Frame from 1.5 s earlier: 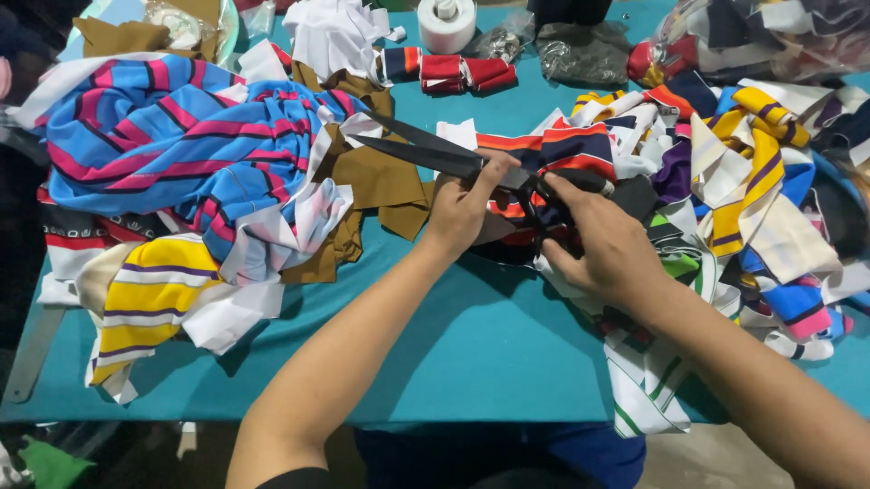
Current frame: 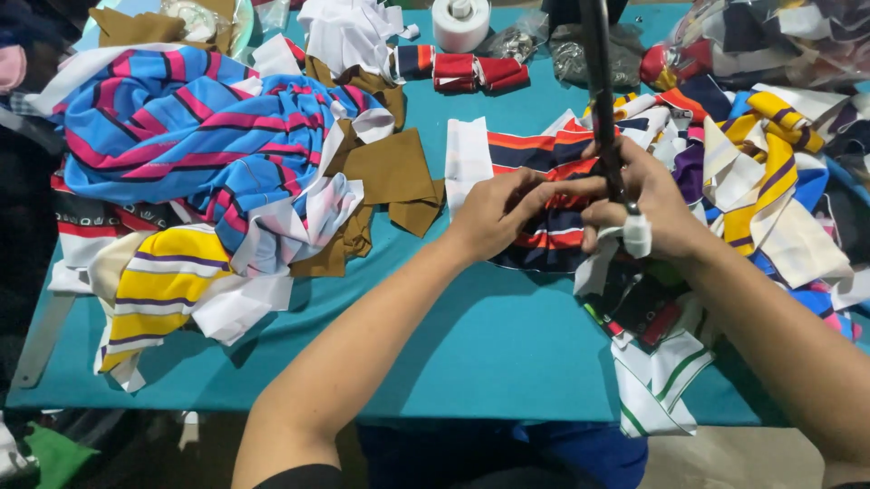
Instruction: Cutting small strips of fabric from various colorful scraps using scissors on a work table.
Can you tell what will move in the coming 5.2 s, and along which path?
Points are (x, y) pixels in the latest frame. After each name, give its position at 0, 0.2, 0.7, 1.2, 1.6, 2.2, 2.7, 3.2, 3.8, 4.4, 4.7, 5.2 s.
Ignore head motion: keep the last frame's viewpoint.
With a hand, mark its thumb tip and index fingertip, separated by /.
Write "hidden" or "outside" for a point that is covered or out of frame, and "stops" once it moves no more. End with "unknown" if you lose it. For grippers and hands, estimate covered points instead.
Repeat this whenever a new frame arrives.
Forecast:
large black tailor's scissors: (605, 122) (649, 109) (567, 107) (625, 116) (614, 113) (592, 121) (626, 126) (640, 127) (642, 124) (640, 123) (618, 125) (617, 123)
navy and orange striped fabric: (537, 197) (546, 190) (523, 160) (536, 171) stops
small white cloth strip: (623, 242) (625, 231) (543, 243) (546, 239) (556, 215) (547, 219) (568, 213) (573, 216) (576, 218) (588, 221) (570, 211) (580, 221)
left hand: (547, 192)/(550, 190) (569, 232)/(555, 187) (557, 248)/(553, 237) (556, 196)/(564, 204) (560, 197)/(571, 195) (559, 200)/(536, 184) (573, 208)/(567, 178) (582, 218)/(571, 213) (582, 214)/(571, 212) (596, 228)/(589, 200) (579, 223)/(572, 216) (582, 224)/(565, 223)
right hand: (582, 214)/(581, 157) (597, 189)/(609, 113) (518, 193)/(543, 149) (564, 177)/(619, 103) (574, 198)/(612, 119) (549, 221)/(590, 127) (559, 190)/(624, 119) (577, 174)/(636, 128) (560, 174)/(628, 131) (562, 176)/(613, 137) (549, 192)/(613, 138) (556, 183)/(618, 137)

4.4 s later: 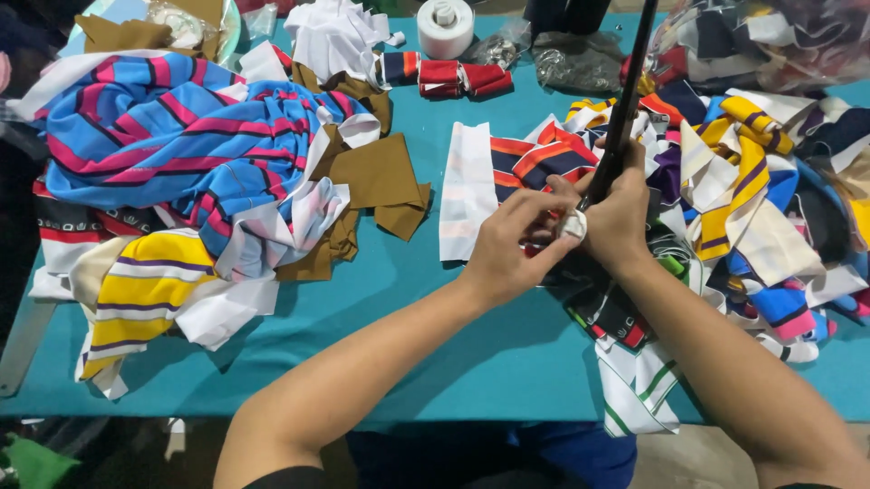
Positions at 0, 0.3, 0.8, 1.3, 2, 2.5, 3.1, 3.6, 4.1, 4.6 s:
large black tailor's scissors: (621, 129) (601, 131) (600, 129) (573, 124) (568, 128) (621, 127) (636, 106) (639, 120) (678, 117) (644, 121)
navy and orange striped fabric: (523, 174) (523, 174) (523, 174) (523, 174) (523, 174) (523, 174) (545, 224) (532, 206) (515, 199) (504, 224)
small white cloth strip: (572, 224) (554, 215) (564, 225) (540, 218) (551, 224) (569, 221) (621, 198) (625, 213) (636, 196) (619, 213)
left hand: (579, 231)/(571, 203) (563, 227)/(556, 219) (566, 227)/(549, 226) (555, 214)/(548, 205) (560, 208)/(553, 210) (574, 230)/(568, 217) (548, 204)/(548, 200) (511, 202)/(507, 160) (446, 187)/(473, 178) (515, 296)/(546, 299)
right hand: (547, 181)/(595, 142) (535, 196)/(596, 143) (541, 188)/(600, 142) (535, 214)/(575, 136) (543, 211)/(582, 142) (562, 206)/(599, 159) (583, 185)/(594, 130) (600, 208)/(636, 133) (632, 182)/(685, 111) (597, 199)/(647, 119)

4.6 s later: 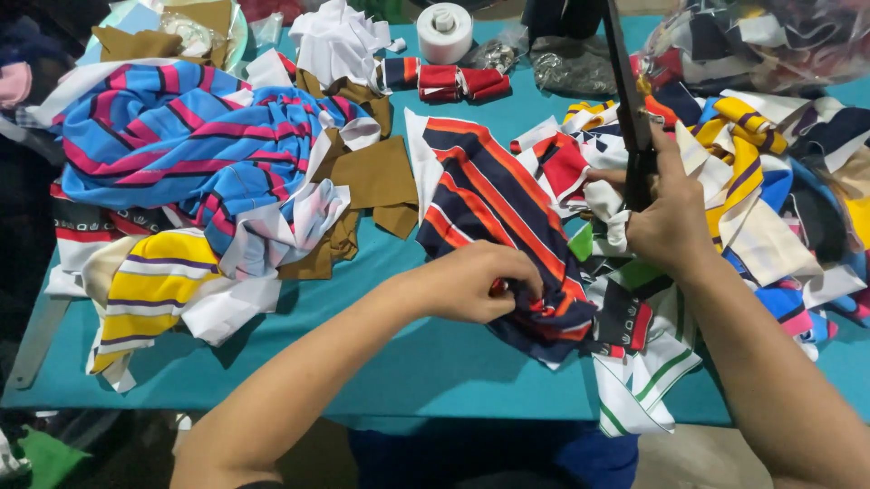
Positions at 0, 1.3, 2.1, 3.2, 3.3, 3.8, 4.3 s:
large black tailor's scissors: (633, 122) (519, 139) (588, 138) (734, 127) (719, 125) (695, 119) (598, 142)
navy and orange striped fabric: (496, 224) (496, 263) (466, 186) (513, 258) (512, 252) (504, 197) (516, 207)
small white cloth strip: (610, 213) (537, 232) (583, 231) (659, 199) (648, 201) (636, 205) (592, 260)
left hand: (509, 295)/(539, 299) (454, 200)/(456, 182) (526, 268)/(501, 243) (537, 252)/(514, 258) (541, 194)/(529, 196) (570, 201)/(584, 167) (471, 186)/(468, 167)
right hand: (589, 199)/(636, 120) (530, 217)/(542, 154) (574, 214)/(602, 151) (664, 152)/(730, 122) (643, 157)/(724, 121) (646, 168)/(702, 127) (563, 262)/(597, 159)

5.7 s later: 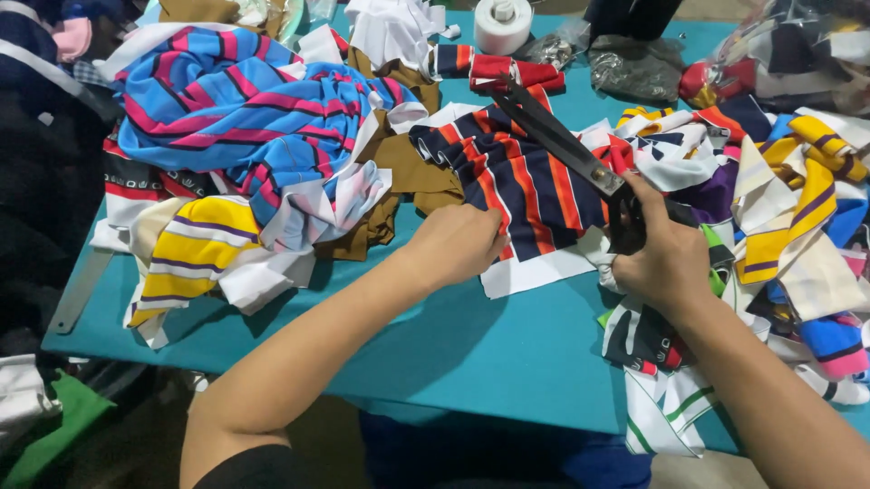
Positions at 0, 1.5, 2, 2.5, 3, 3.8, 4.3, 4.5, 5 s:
large black tailor's scissors: (587, 166) (575, 172) (564, 148) (579, 166) (603, 133) (598, 152) (627, 117) (644, 124) (675, 135)
navy and orange striped fabric: (523, 190) (512, 178) (504, 166) (505, 158) (508, 155) (508, 155) (510, 154) (518, 159) (523, 169)
white fabric with green stripes: (666, 407) (666, 407) (666, 407) (666, 407) (666, 407) (666, 407) (666, 407) (666, 407) (708, 350)
black and red patterned fabric scrap: (647, 340) (647, 340) (647, 340) (647, 340) (647, 340) (647, 340) (647, 340) (647, 340) (649, 268)
green and black striped fabric scrap: (715, 261) (715, 261) (715, 261) (715, 261) (715, 261) (715, 261) (707, 270) (704, 273) (699, 279)
small white cloth strip: (605, 265) (589, 277) (592, 253) (576, 262) (603, 247) (579, 257) (609, 212) (649, 230) (659, 231)
left hand: (502, 236)/(481, 242) (525, 235)/(551, 217) (492, 235)/(526, 197) (502, 235)/(520, 171) (499, 239)/(519, 173) (498, 243)/(518, 181) (517, 236)/(529, 185) (508, 241)/(519, 188) (659, 319)/(686, 320)
right hand: (612, 240)/(627, 174) (590, 242)/(612, 182) (577, 240)/(583, 161) (556, 254)/(579, 197) (579, 212)/(611, 146) (563, 238)/(613, 166) (590, 189)/(634, 118) (646, 216)/(664, 131) (665, 221)/(686, 138)

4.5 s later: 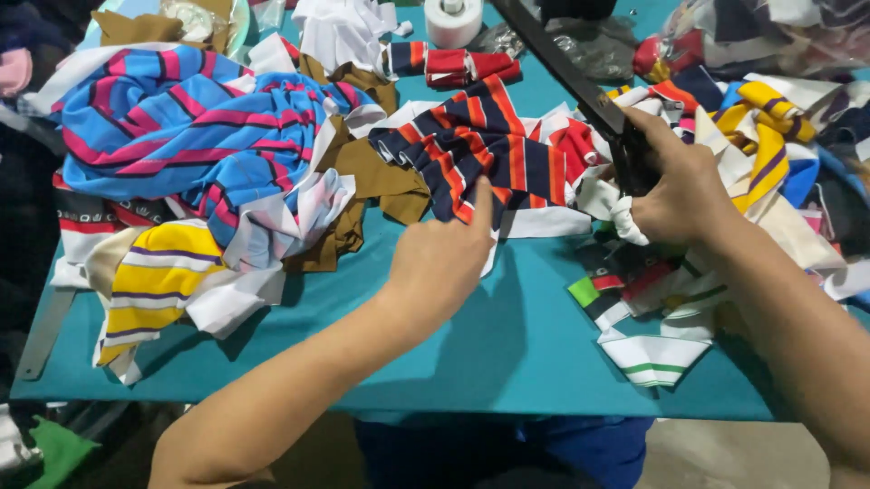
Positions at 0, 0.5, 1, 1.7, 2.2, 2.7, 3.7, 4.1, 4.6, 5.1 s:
large black tailor's scissors: (598, 106) (629, 114) (624, 117) (572, 179) (536, 151) (520, 159) (549, 145) (574, 131) (548, 201) (548, 289)
navy and orange striped fabric: (478, 153) (485, 163) (485, 163) (480, 167) (465, 158) (464, 166) (469, 162) (474, 157) (468, 144) (465, 138)
white fabric with green stripes: (655, 349) (685, 324) (667, 304) (639, 318) stops
black and red patterned fabric scrap: (628, 278) (623, 248) (618, 253) hidden hidden hidden hidden hidden (570, 231) (570, 231)
green and black striped fabric scrap: (658, 248) (664, 255) (596, 285) (664, 240) stops
small white cloth strip: (614, 211) (625, 211) (631, 217) (590, 276) (547, 253) (553, 258) (559, 248) (572, 237) (619, 290) (683, 381)
left hand: (478, 236)/(483, 183) (635, 298)/(661, 296) (605, 265)/(622, 247) (465, 251)/(464, 236) (469, 243)/(476, 176) (484, 240)/(484, 185) (480, 222)/(508, 191) (493, 216)/(516, 190) (454, 169)/(449, 126) (441, 159)/(423, 114)
right hand: (611, 198)/(619, 111) (630, 200)/(640, 116) (630, 210)/(651, 119) (581, 261)/(601, 189) (529, 245)/(550, 171) (560, 239)/(549, 169) (557, 225)/(573, 167) (565, 208)/(585, 153) (561, 259)/(545, 225) (647, 367)/(575, 315)

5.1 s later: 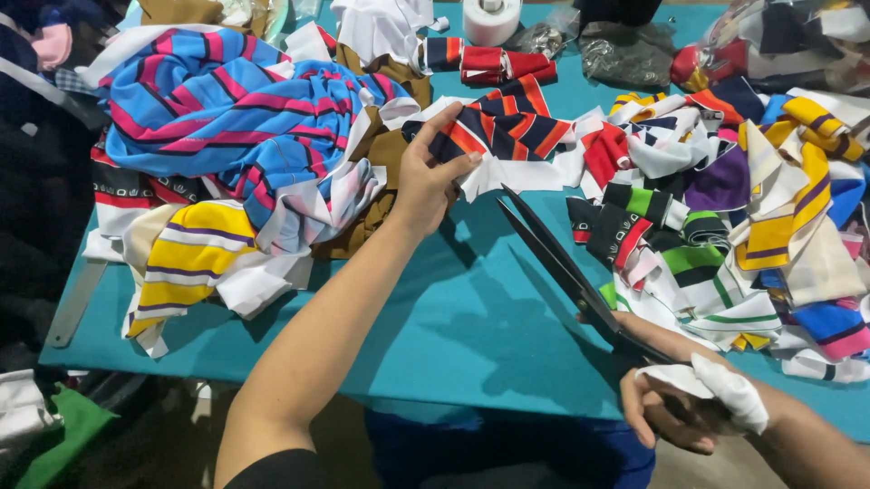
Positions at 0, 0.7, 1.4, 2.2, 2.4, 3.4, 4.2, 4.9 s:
large black tailor's scissors: (578, 288) (527, 226) (517, 223) (520, 226) (519, 227) (527, 233) (592, 286) (553, 130)
navy and orange striped fabric: (500, 133) (505, 134) (502, 134) (498, 137) (501, 138) (501, 141) (497, 142) (485, 149)
small white cloth strip: (714, 387) (612, 322) (589, 325) (581, 333) (588, 332) (587, 335) (664, 388) (561, 223)
left hand: (477, 152)/(460, 107) (494, 173)/(470, 105) (489, 177)/(464, 103) (499, 196)/(471, 106) (504, 200)/(473, 103) (511, 217)/(480, 108) (453, 142)/(470, 121) (499, 191)/(509, 149)
right hand: (678, 370)/(603, 316) (556, 304)/(584, 335) (543, 283)/(506, 284) (542, 315)/(521, 288) (536, 290)/(517, 282) (539, 303)/(521, 275) (616, 369)/(609, 290) (564, 214)/(580, 140)

